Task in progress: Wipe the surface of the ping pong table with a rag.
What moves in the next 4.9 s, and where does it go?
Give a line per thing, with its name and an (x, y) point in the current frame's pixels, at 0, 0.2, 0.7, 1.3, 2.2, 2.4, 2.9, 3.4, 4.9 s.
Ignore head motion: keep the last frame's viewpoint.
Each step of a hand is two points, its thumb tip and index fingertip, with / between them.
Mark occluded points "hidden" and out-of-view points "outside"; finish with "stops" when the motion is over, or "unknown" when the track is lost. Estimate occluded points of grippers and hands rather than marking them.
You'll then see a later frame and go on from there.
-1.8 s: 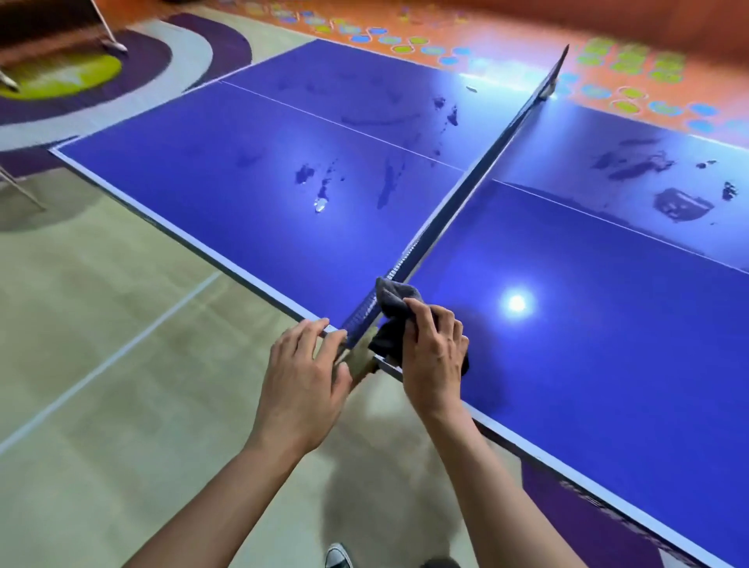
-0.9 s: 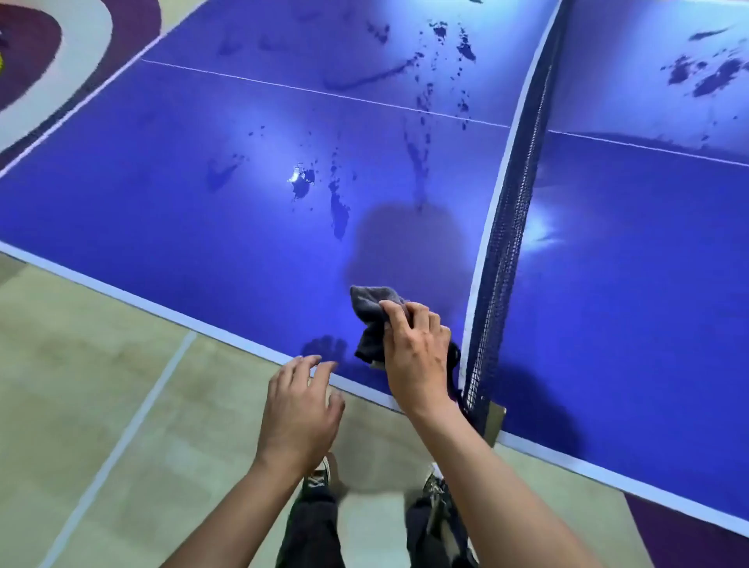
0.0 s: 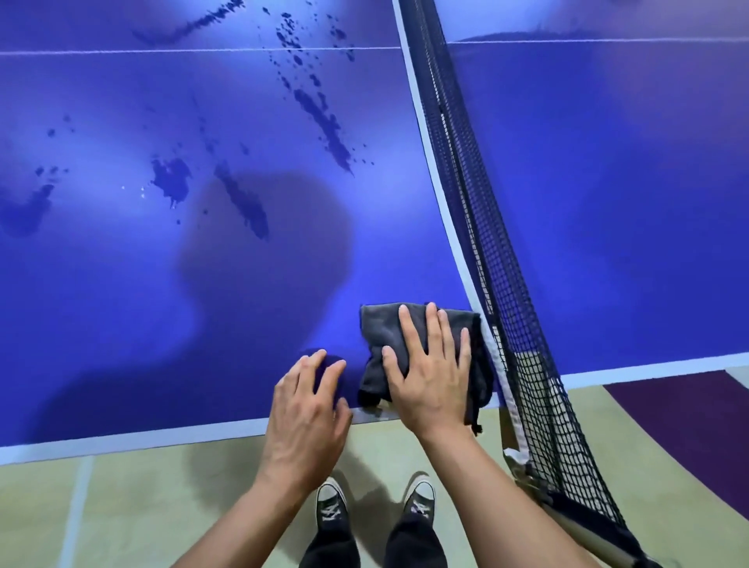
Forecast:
dark gray rag: (424, 360) (425, 340) (420, 250) (393, 83) (394, 138) (398, 187) (429, 344) (435, 380) (346, 97)
left hand: (338, 401)/(335, 373) (336, 367)/(334, 340) (324, 230)/(321, 209) (316, 175)/(304, 147) (317, 168)/(304, 144) (318, 167)/(311, 145) (338, 335)/(321, 304) (330, 356)/(316, 327) (265, 104)/(259, 93)
right hand: (391, 348)/(410, 311) (394, 328)/(413, 291) (399, 243)/(410, 209) (373, 75)/(381, 54) (371, 133)/(378, 108) (372, 182)/(380, 152) (396, 343)/(401, 298) (405, 376)/(412, 332) (326, 88)/(333, 64)

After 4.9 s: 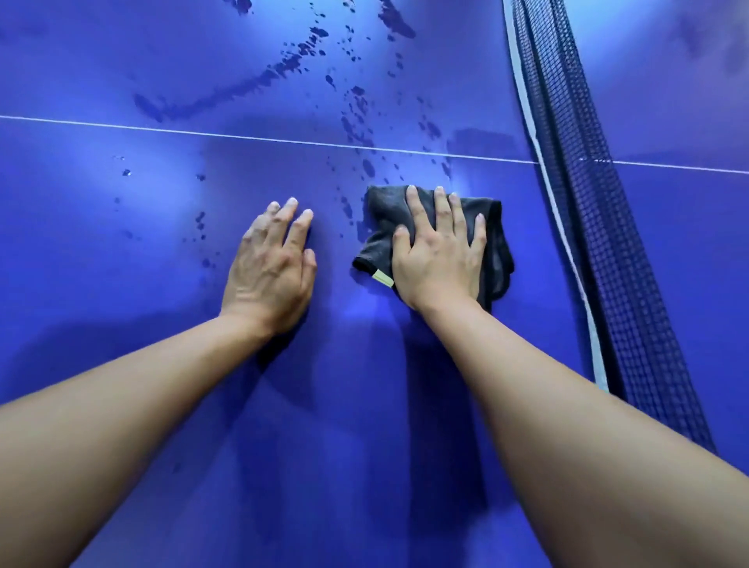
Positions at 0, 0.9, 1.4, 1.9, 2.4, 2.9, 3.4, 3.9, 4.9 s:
dark gray rag: (434, 241) (391, 214) (372, 382) outside outside (245, 560) (300, 302) (304, 139) (148, 403)
left hand: (309, 252)/(302, 219) (304, 246)/(301, 209) (223, 480)/(235, 422) outside outside (55, 528)/(74, 455) (83, 293)/(94, 255) (85, 293)/(92, 251) outside/(40, 349)
right hand: (407, 227)/(421, 187) (360, 206)/(364, 170) (331, 375)/(341, 320) outside outside (195, 540)/(221, 465) (263, 283)/(282, 238) (267, 129)/(280, 98) (95, 395)/(106, 336)

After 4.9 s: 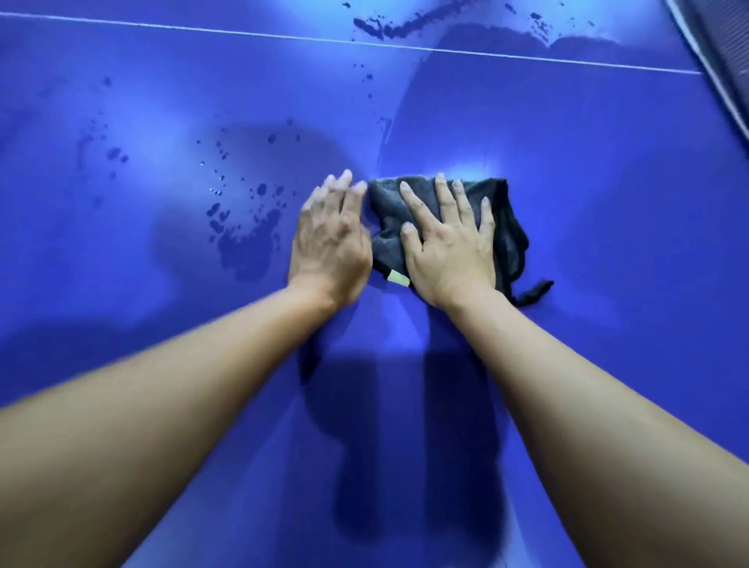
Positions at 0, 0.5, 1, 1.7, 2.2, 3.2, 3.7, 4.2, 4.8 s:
dark gray rag: (446, 235) (454, 550) (428, 506) (397, 193) (400, 104) (400, 111) (475, 87) (694, 104) (511, 101)
left hand: (353, 227)/(354, 196) (297, 548)/(293, 475) (295, 535)/(292, 475) (286, 203)/(291, 180) (318, 107)/(316, 87) (348, 153)/(346, 122) (486, 209)/(476, 176) (490, 205)/(479, 178) (463, 225)/(458, 189)
right hand: (409, 226)/(409, 184) (402, 538)/(407, 467) (375, 494)/(377, 425) (363, 177)/(369, 137) (371, 88)/(376, 57) (367, 100)/(370, 71) (454, 73)/(453, 50) (668, 87)/(676, 69) (481, 98)/(485, 66)

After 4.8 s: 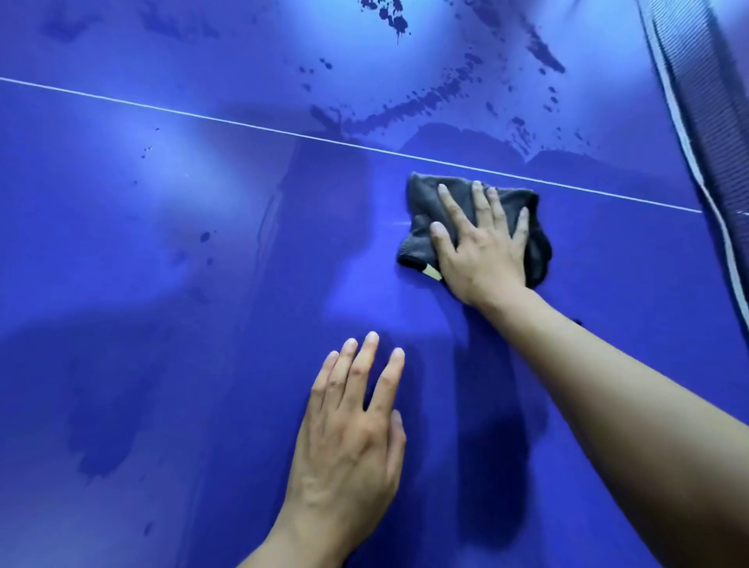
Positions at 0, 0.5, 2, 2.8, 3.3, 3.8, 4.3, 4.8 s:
dark gray rag: (474, 233) (345, 263) (497, 338) (478, 407) outside (607, 489) (276, 544) (436, 554)
left hand: (387, 411)/(391, 354) (369, 428)/(362, 372) (326, 562)/(318, 483) outside/(427, 527) outside/(496, 538) outside outside outside
right hand: (438, 226)/(448, 187) (310, 264)/(303, 223) (456, 335)/(463, 282) (444, 407)/(444, 351) (734, 444)/(736, 391) (563, 478)/(575, 410) (220, 560)/(234, 474) outside/(396, 493)

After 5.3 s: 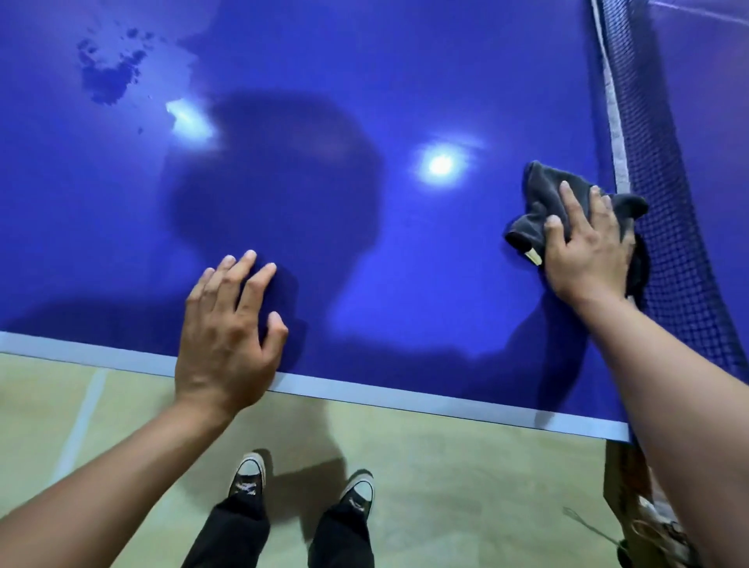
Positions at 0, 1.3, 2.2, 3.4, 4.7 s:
dark gray rag: (578, 228) (258, 248) (485, 348) (125, 182) outside
left hand: (272, 311)/(263, 267) (205, 400)/(212, 342) (234, 415)/(235, 356) outside/(3, 181) (65, 7)/outside
right hand: (553, 221)/(571, 189) (222, 248)/(228, 205) (453, 333)/(479, 290) (92, 173)/(114, 128) outside

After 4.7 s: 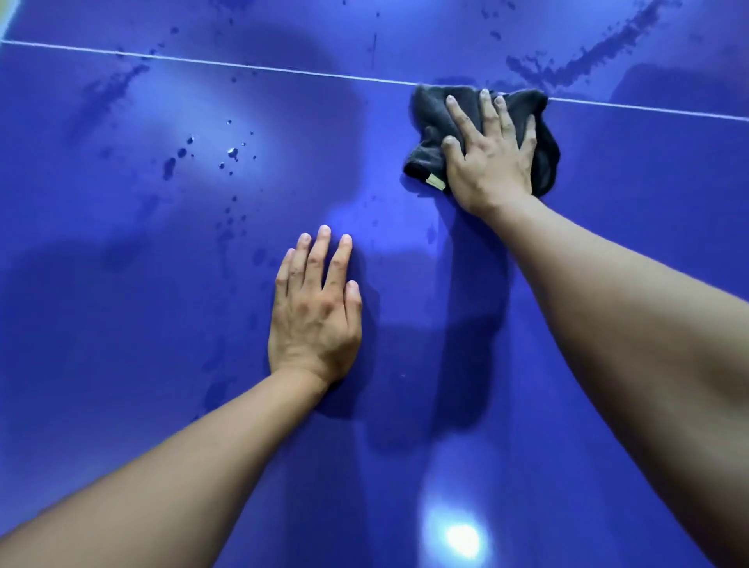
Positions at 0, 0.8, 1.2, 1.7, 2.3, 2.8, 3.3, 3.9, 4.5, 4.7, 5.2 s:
dark gray rag: (482, 141) (403, 505) outside outside (345, 354) (392, 163) (394, 86) (279, 239) outside outside outside
left hand: (347, 283)/(339, 241) (285, 541)/(277, 471) outside outside (184, 326)/(194, 281) (196, 282)/(196, 241) (194, 281)/(196, 237) (185, 277)/(192, 234) outside/(57, 511) outside outside
right hand: (454, 137)/(458, 100) (365, 505)/(373, 439) outside outside (309, 343)/(329, 290) (358, 153)/(374, 115) (361, 83)/(371, 50) (243, 235)/(246, 190) outside/(145, 510) outside outside/(98, 555)

